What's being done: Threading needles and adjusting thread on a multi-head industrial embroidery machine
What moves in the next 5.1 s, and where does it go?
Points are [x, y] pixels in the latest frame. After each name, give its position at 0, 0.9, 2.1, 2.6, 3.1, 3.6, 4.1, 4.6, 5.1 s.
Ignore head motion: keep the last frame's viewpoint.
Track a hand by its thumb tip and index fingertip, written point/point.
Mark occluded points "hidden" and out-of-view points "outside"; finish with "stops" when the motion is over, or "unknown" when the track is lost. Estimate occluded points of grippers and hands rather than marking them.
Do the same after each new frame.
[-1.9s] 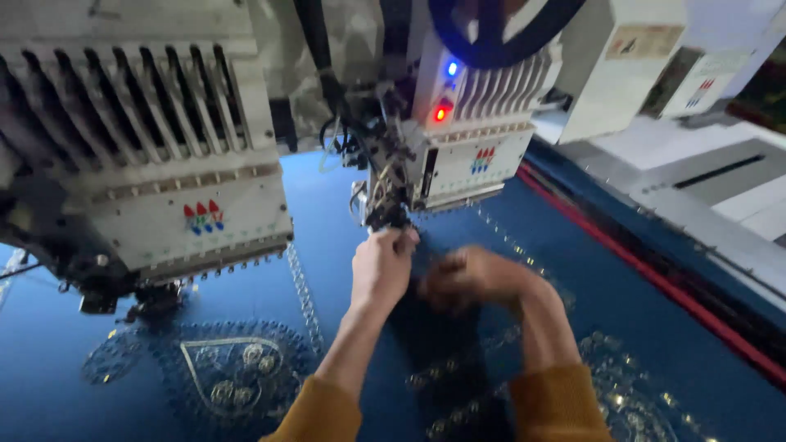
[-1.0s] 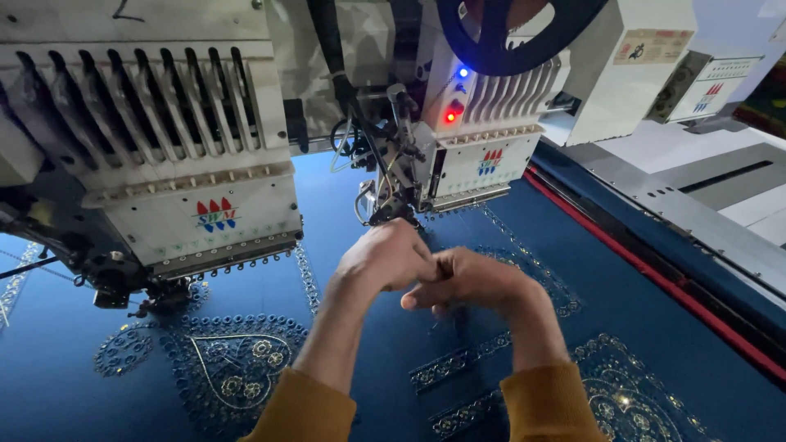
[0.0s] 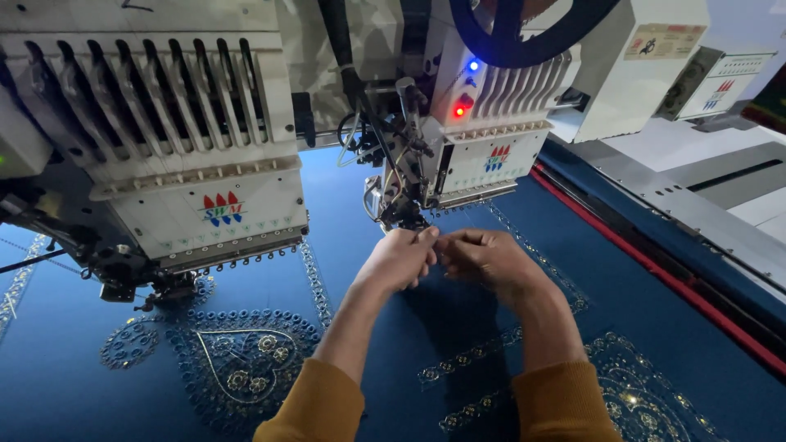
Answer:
left hand: [431, 234]/[434, 265] [422, 227]/[427, 248] [431, 253]/[432, 250] [410, 225]/[413, 234] [405, 229]/[409, 239] [406, 229]/[409, 239] [407, 230]/[410, 241] [410, 236]/[413, 240] [417, 241]/[422, 224]
right hand: [451, 242]/[439, 242] [448, 244]/[441, 244] [438, 245]/[434, 243] [434, 243]/[431, 247] [442, 226]/[440, 222] stops

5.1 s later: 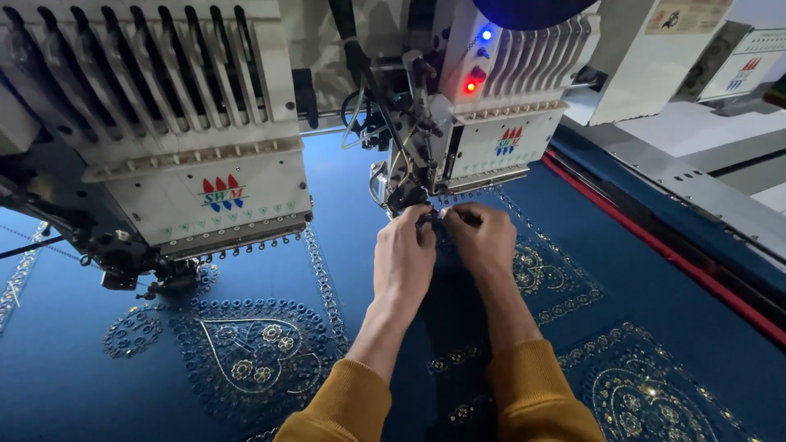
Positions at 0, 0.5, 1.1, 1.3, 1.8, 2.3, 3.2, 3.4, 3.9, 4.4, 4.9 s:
left hand: [422, 226]/[428, 209] [424, 227]/[430, 205] [429, 228]/[430, 207] [430, 228]/[431, 204] [427, 232]/[430, 208] [426, 233]/[430, 204] [428, 229]/[432, 205] [426, 216]/[433, 210] [431, 210]/[429, 216] [423, 220]/[425, 220] [429, 210]/[432, 210]
right hand: [448, 212]/[446, 208] [449, 211]/[447, 210] [451, 216]/[453, 211] [449, 216]/[451, 213] [450, 213]/[450, 210] [449, 216]/[450, 212] [449, 212]/[450, 208] [450, 208]/[452, 204] [451, 206]/[451, 203] [448, 227]/[441, 217] [459, 224]/[442, 209]

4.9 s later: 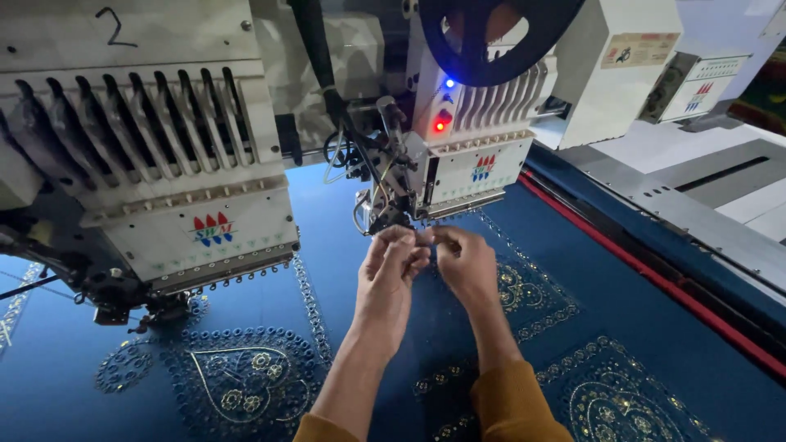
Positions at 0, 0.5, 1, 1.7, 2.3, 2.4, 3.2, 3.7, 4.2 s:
thin embroidery thread: [424, 236] [429, 257] [433, 263] [432, 239] [422, 252] [400, 254] hidden hidden hidden
left hand: [412, 236]/[415, 236] [428, 292]/[425, 293] [453, 296]/[445, 297] [454, 302]/[449, 300] [436, 300]/[438, 287] [409, 284]/[418, 280] outside unknown
right hand: [443, 246]/[427, 232] [443, 246]/[424, 230] [429, 243]/[442, 264] [455, 201]/[435, 197] [457, 227]/[443, 220] [456, 250]/[444, 239] unknown

